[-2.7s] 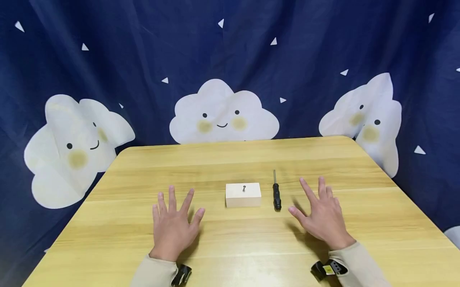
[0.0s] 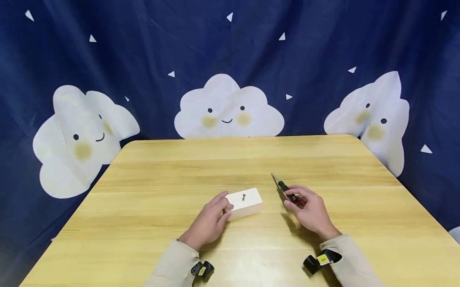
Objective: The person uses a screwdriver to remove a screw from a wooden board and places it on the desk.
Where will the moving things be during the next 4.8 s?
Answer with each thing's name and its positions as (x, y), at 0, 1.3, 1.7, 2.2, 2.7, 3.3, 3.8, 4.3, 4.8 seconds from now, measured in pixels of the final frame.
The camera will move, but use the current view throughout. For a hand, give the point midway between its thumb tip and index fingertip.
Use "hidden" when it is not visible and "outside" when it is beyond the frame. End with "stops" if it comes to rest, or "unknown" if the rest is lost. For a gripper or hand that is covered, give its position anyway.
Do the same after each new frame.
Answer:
black-handled screwdriver: (283, 187) (298, 182) (296, 180) (293, 180) (280, 181) (278, 184) (274, 183) (270, 183) (268, 182)
right hand: (285, 199) (320, 173) (320, 170) (316, 168) (302, 167) (298, 171) (286, 172) (283, 171) (279, 171)

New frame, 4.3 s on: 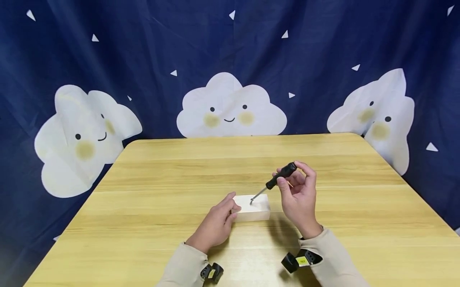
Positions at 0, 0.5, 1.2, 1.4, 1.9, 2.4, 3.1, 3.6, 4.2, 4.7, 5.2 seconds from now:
black-handled screwdriver: (274, 183) (272, 182) (270, 167) (268, 164) (261, 159) (263, 155) stops
small pale wooden block: (251, 207) (252, 207) (251, 192) (251, 188) (250, 187) (253, 185) stops
small dark metal screw: (251, 202) (252, 202) (251, 187) (251, 183) (250, 183) (254, 177) stops
left hand: (235, 216) (236, 214) (238, 192) (238, 190) (240, 189) (243, 186) stops
right hand: (287, 170) (282, 171) (277, 159) (273, 155) (263, 149) (263, 143) (264, 139) stops

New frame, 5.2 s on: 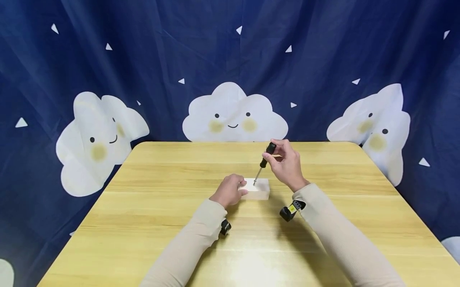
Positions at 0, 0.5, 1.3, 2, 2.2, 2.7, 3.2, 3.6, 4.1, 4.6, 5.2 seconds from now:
right hand: (266, 148) (268, 146) (270, 146) (264, 147) (263, 147) stops

